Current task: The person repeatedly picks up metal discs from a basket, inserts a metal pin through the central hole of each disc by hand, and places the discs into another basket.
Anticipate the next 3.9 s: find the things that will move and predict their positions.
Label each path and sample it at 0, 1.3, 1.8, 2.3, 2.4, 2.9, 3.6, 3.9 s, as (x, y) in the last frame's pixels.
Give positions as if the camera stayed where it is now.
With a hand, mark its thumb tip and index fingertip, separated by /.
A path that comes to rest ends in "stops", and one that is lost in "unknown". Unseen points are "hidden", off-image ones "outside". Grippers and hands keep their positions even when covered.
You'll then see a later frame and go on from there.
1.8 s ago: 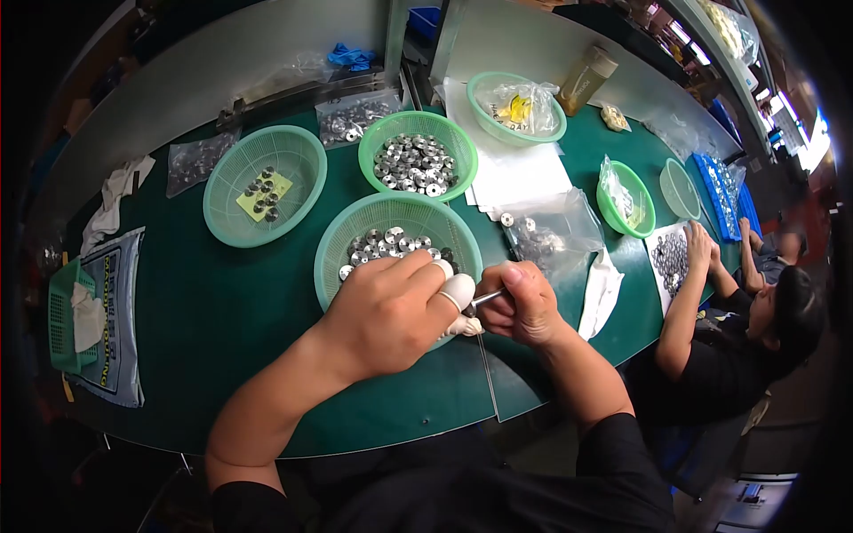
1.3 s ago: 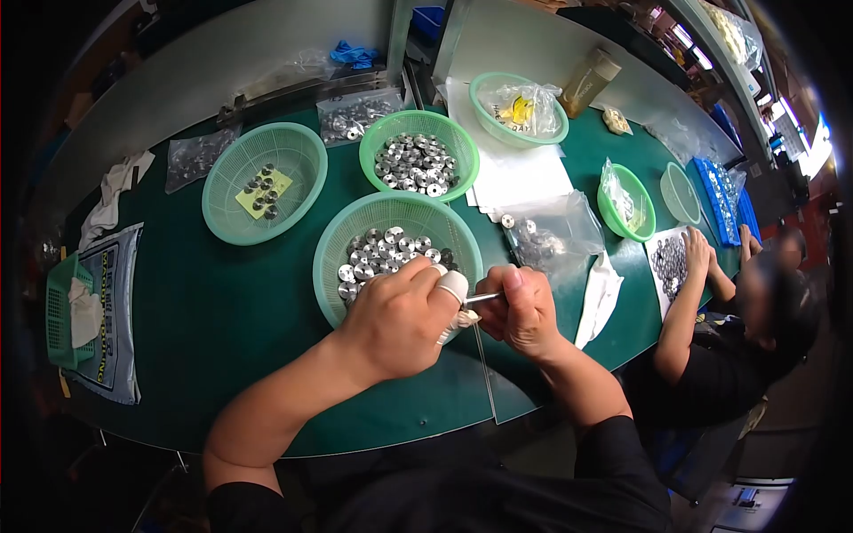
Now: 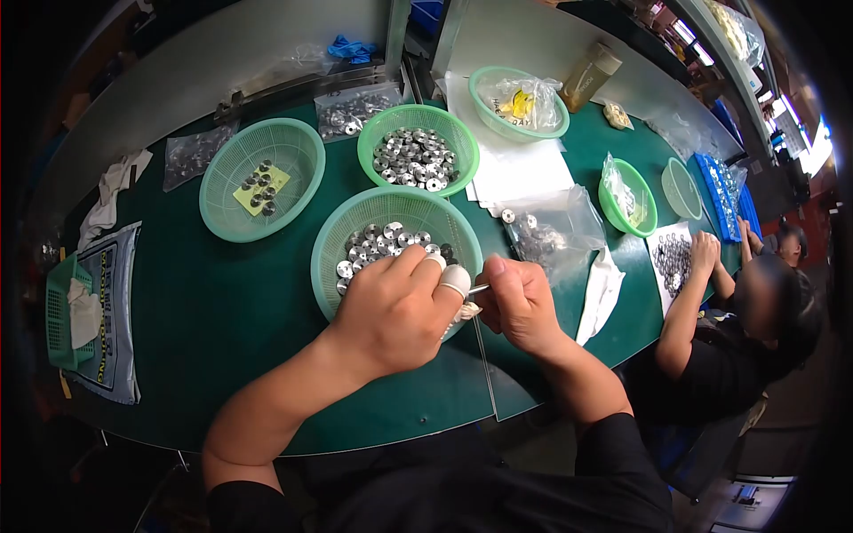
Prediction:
thin metal pin: (481, 288) (494, 291) (491, 293) (481, 297) (480, 299) (482, 367) (481, 477) (467, 493)
silver metal disc: hidden (478, 298) (474, 301) (466, 306) (466, 314) hidden hidden hidden
left hand: (448, 300)/(442, 285) (459, 269)/(466, 320) (457, 266)/(470, 302) (465, 271)/(476, 295) (471, 282)/(477, 302) (481, 355)/(459, 344) (452, 452)/(453, 453) (441, 486)/(422, 493)
right hand: (493, 254)/(492, 303) (518, 250)/(492, 299) (510, 255)/(494, 302) (507, 259)/(493, 300) (504, 262)/(493, 299) (472, 301)/(491, 314) (485, 474)/(526, 475) (466, 510)/(501, 506)

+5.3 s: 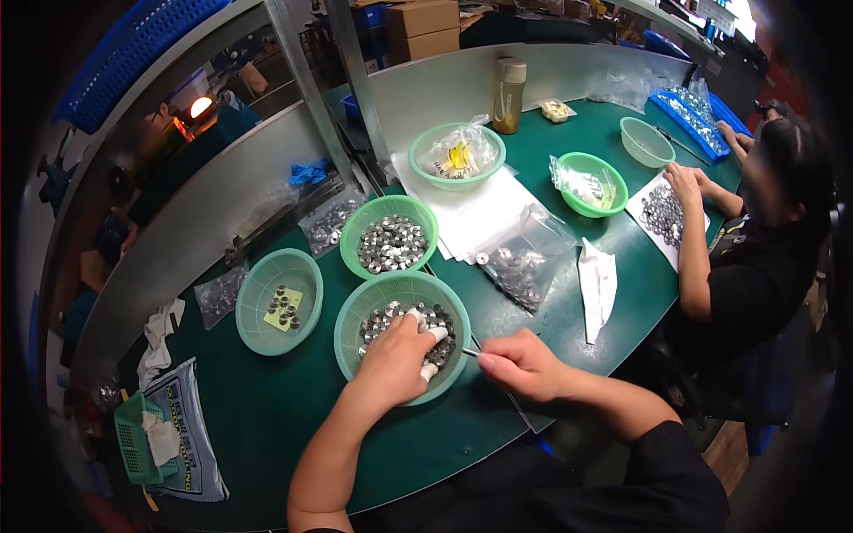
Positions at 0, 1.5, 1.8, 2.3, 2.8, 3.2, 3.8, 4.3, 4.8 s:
thin metal pin: (473, 353) (426, 322) (428, 323) (430, 335) (432, 346) (430, 346) (431, 346) (432, 346) (433, 327)
silver metal disc: hidden (413, 319) (415, 320) (418, 331) (421, 343) (423, 352) hidden hidden hidden
left hand: (430, 363)/(438, 334) (407, 334)/(409, 316) (416, 337)/(410, 317) (420, 345)/(415, 320) (430, 353)/(418, 351) (422, 359)/(413, 341) (433, 367)/(421, 342) (422, 338)/(421, 363) (404, 299)/(413, 325)
right hand: (481, 361)/(495, 373) (432, 334)/(434, 331) (434, 331)/(439, 330) (442, 338)/(450, 343) (437, 348)/(445, 346) (438, 346)/(444, 351) (437, 351)/(445, 357) (433, 350)/(446, 343) (442, 313)/(444, 313)

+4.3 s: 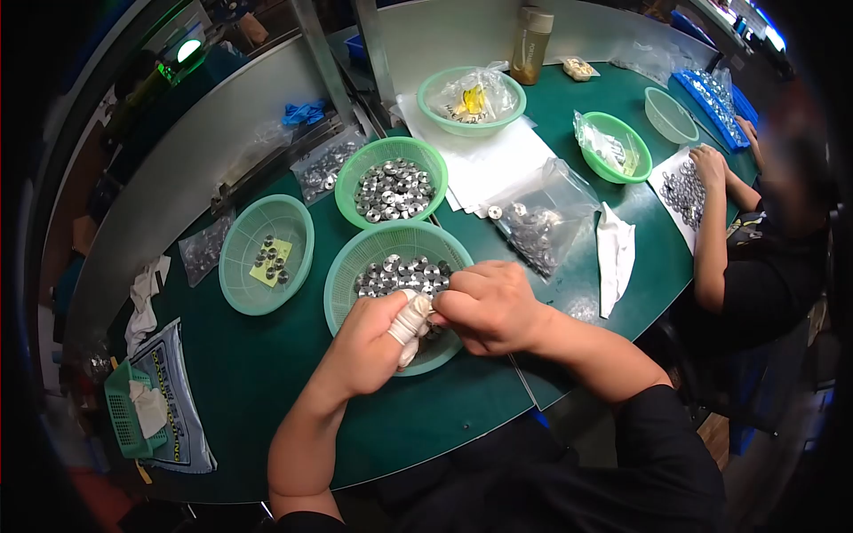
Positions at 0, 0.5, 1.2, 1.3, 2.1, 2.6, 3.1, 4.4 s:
thin metal pin: (437, 312) (440, 289) (445, 256) (443, 257) (440, 266) (441, 287) (445, 281) (446, 290)
silver metal disc: hidden hidden (415, 257) (416, 258) (418, 267) (436, 285) (432, 278) (428, 294)
left hand: (427, 303)/(424, 331) (408, 255)/(416, 285) (407, 280)/(413, 273) (410, 283)/(416, 275) (420, 276)/(412, 245) (431, 288)/(431, 273) (435, 287)/(425, 253) (450, 316)/(431, 264)
right hand: (438, 316)/(454, 309) (452, 274)/(453, 274) (461, 258)/(467, 271) (458, 259)/(466, 272) (454, 270)/(466, 280) (452, 291)/(459, 296) (457, 286)/(464, 294) (457, 290)/(459, 281)

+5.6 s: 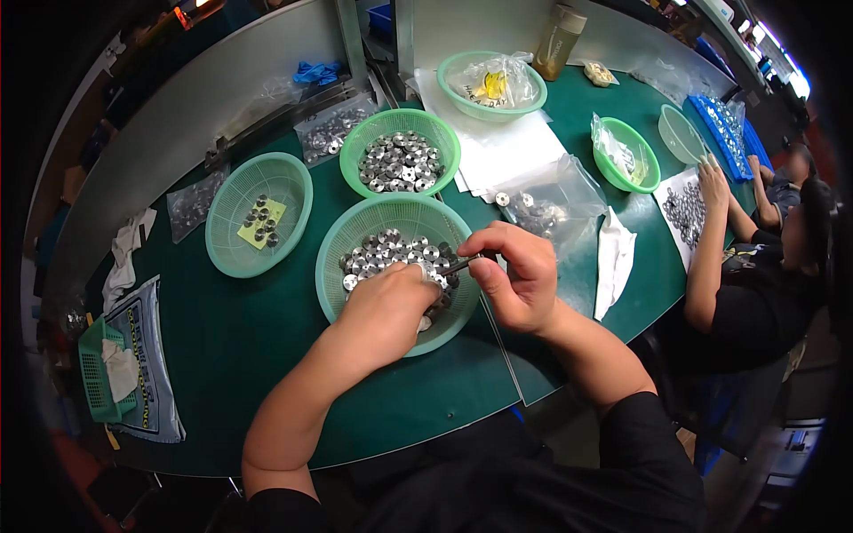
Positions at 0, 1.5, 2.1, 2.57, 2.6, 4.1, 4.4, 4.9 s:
thin metal pin: (462, 264) (451, 247) (457, 255) (456, 277) (458, 278) (450, 260) stops
silver metal disc: hidden (424, 244) (440, 261) (455, 273) (458, 274) (451, 259) (448, 256) (438, 248)
left hand: (423, 321)/(428, 307) (423, 257)/(423, 225) (436, 264)/(438, 242) (403, 224)/(446, 243) (404, 225)/(448, 247) (451, 276)/(445, 243) (445, 275)/(450, 254) (437, 263)/(440, 244)
right hand: (472, 262)/(468, 250) (470, 255)/(461, 249) (465, 254)/(451, 252) (468, 277)/(462, 261) (463, 280)/(457, 264) (464, 266)/(465, 253) (458, 275)/(465, 267) (466, 259)/(468, 250)

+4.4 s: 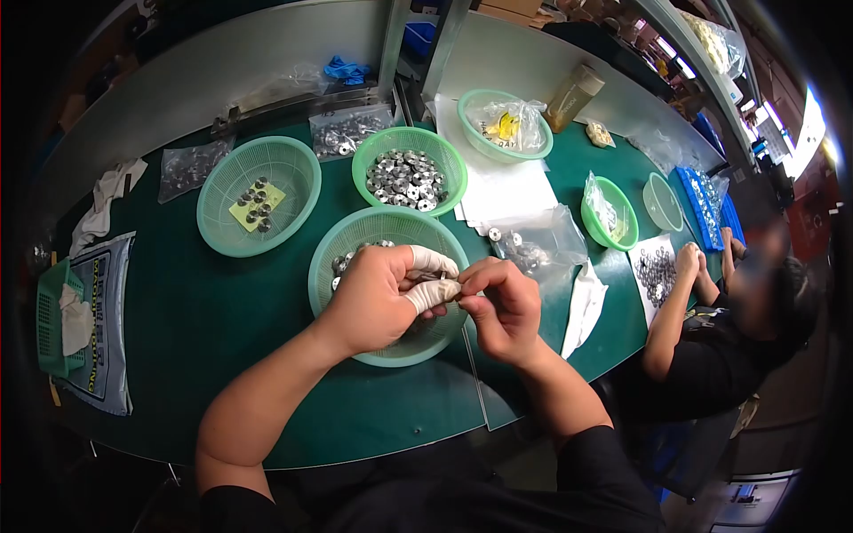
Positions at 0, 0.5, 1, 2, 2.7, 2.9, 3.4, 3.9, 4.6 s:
thin metal pin: (452, 278) (456, 275) (464, 270) (449, 271) (464, 295) (477, 273) (458, 277) stops
silver metal disc: (443, 277) (435, 268) (435, 264) (429, 267) (420, 279) (407, 266) (341, 249) (268, 230) (268, 230)
left hand: (447, 293)/(453, 275) (442, 281)/(447, 264) (439, 282)/(450, 255) (433, 276)/(443, 254) (402, 232)/(444, 262) (391, 221)/(432, 245) (268, 137)/(296, 131) (399, 313)/(405, 301) (421, 267)/(434, 254)
right hand: (460, 295)/(467, 289) (471, 282)/(473, 274) (491, 271)/(486, 265) (475, 275)/(470, 272) (475, 302)/(476, 291) (491, 282)/(491, 270) (472, 286)/(474, 275) (471, 284)/(472, 274) (465, 293)/(470, 283)

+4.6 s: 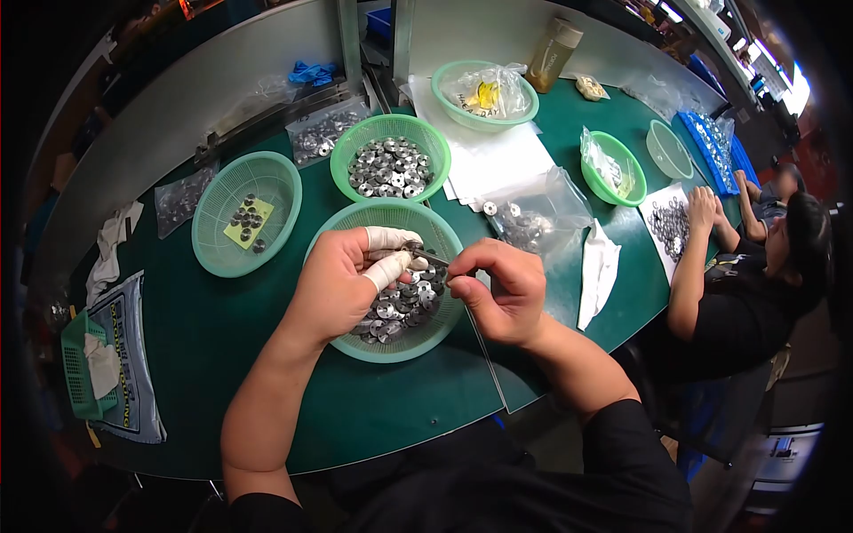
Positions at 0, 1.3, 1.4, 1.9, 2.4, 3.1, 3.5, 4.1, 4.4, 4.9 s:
silver metal disc: (413, 248) (417, 239) (416, 238) (418, 249) (416, 258) (422, 261) (425, 262) stops
left hand: (404, 258)/(417, 242) (405, 252)/(416, 229) (404, 252)/(413, 230) (416, 265)/(415, 232) (404, 270)/(406, 251) (436, 289)/(422, 289) (412, 278)/(411, 250) (436, 277)/(422, 289) (435, 261)/(428, 289) (413, 277)/(412, 259)
right hand: (452, 279)/(455, 268) (444, 275)/(451, 270) (442, 276)/(449, 270) (465, 258)/(457, 254) (468, 255)/(451, 247) (469, 266)/(454, 256) (476, 241)/(456, 247) (467, 259)/(454, 260) (470, 255)/(455, 251) (474, 244)/(451, 253)

